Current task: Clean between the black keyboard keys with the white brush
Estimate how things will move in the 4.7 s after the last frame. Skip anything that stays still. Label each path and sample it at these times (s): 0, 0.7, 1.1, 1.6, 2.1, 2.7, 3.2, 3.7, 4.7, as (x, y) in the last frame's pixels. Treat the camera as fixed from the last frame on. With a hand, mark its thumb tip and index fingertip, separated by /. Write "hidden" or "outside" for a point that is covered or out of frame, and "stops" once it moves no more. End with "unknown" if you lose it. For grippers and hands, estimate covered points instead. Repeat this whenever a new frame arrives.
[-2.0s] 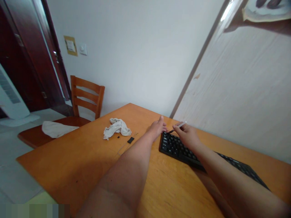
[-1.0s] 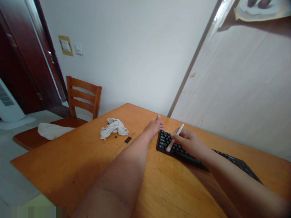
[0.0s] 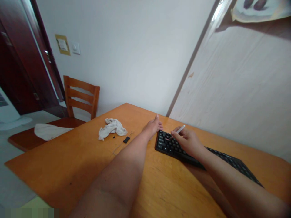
white brush with pink bristles: (177, 132) (179, 139) (176, 129) (176, 128) (183, 140) (181, 133) (178, 126) (181, 134) (181, 128)
right hand: (172, 132)/(172, 137) (175, 136)/(175, 141) (173, 126)/(173, 130) (173, 127)/(173, 131) (178, 139)/(178, 144) (177, 130)/(177, 135) (175, 124)/(175, 127) (178, 132)/(178, 137) (178, 126)/(178, 130)

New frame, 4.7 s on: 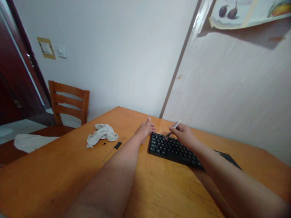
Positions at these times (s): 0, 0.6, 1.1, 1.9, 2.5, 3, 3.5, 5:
white brush with pink bristles: (173, 129) (177, 137) (182, 141) (177, 130) (186, 142) (182, 133) (185, 134) (189, 138)
right hand: (169, 127)/(170, 131) (174, 135)/(174, 139) (178, 138)/(178, 144) (174, 128)/(174, 131) (181, 142)/(181, 148) (179, 130)/(179, 134) (181, 134)/(180, 138) (185, 137)/(186, 142)

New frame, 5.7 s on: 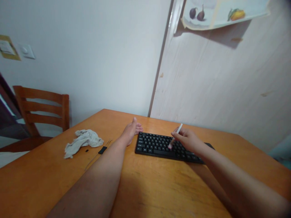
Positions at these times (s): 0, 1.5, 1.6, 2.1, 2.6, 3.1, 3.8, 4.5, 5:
white brush with pink bristles: (176, 136) (187, 145) (188, 142) (189, 136) (192, 135) (197, 132) (195, 133) stops
left hand: (135, 118)/(142, 126) (137, 118)/(142, 127) (139, 118)/(142, 126) (173, 126)/(172, 133) (186, 139)/(178, 149) (174, 130)/(169, 136) (184, 140)/(179, 142) (186, 145)/(182, 134) (183, 140)/(176, 141)
right hand: (172, 133)/(173, 137) (182, 142)/(183, 149) (184, 139)/(184, 146) (188, 132)/(185, 137) (191, 130)/(187, 136) (198, 126)/(197, 131) (193, 131)/(188, 133) (193, 128)/(191, 135) (194, 129)/(192, 136)

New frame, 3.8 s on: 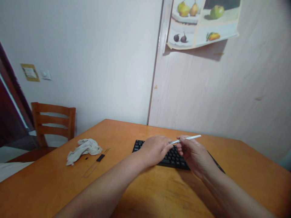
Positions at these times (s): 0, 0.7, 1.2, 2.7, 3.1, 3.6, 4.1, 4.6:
white brush with pink bristles: (184, 139) (185, 139) (185, 140) (187, 139) (185, 140) (184, 141) (184, 143) (173, 144)
left hand: (173, 146)/(171, 149) (176, 151)/(173, 141) (173, 147)/(168, 148) (166, 139)/(165, 147) (173, 141)/(171, 152) (171, 144)/(168, 154) (140, 128)/(140, 133) (135, 128)/(141, 135)
right hand: (181, 137)/(179, 139) (182, 135)/(181, 141) (182, 135)/(182, 142) (185, 135)/(185, 140) (182, 136)/(181, 142) (183, 136)/(183, 141) (180, 140)/(181, 143) (169, 142)/(170, 147)

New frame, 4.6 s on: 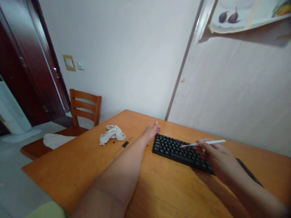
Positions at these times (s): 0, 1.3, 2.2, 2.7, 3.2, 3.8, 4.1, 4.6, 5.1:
white brush with pink bristles: (202, 144) (170, 134) (172, 137) (172, 137) (170, 140) (169, 141) (173, 139) (173, 143) (175, 140)
right hand: (198, 141)/(197, 146) (166, 134)/(166, 138) (167, 138)/(167, 140) (167, 137)/(168, 140) (166, 140)/(166, 143) (166, 142)/(165, 145) (169, 140)/(169, 143) (167, 142)/(169, 148) (168, 139)/(170, 144)

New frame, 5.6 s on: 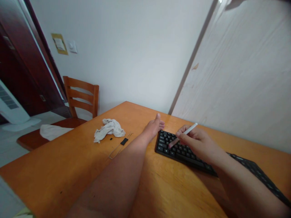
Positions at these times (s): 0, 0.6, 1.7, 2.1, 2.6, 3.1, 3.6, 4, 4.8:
white brush with pink bristles: (183, 135) (182, 138) (189, 125) (191, 123) (198, 122) (190, 125) (177, 126) (171, 130) (176, 127)
left hand: (158, 114)/(166, 125) (158, 114)/(165, 125) (175, 121)/(178, 128) (180, 124)/(179, 132) (170, 119)/(168, 126) (159, 118)/(160, 122) (161, 120)/(162, 125) stops
right hand: (176, 133)/(177, 139) (177, 137)/(179, 142) (183, 123)/(184, 126) (187, 121)/(187, 123) (193, 120)/(194, 122) (183, 122)/(183, 125) (170, 127)/(170, 131) (165, 132)/(166, 135) (169, 127)/(169, 132)

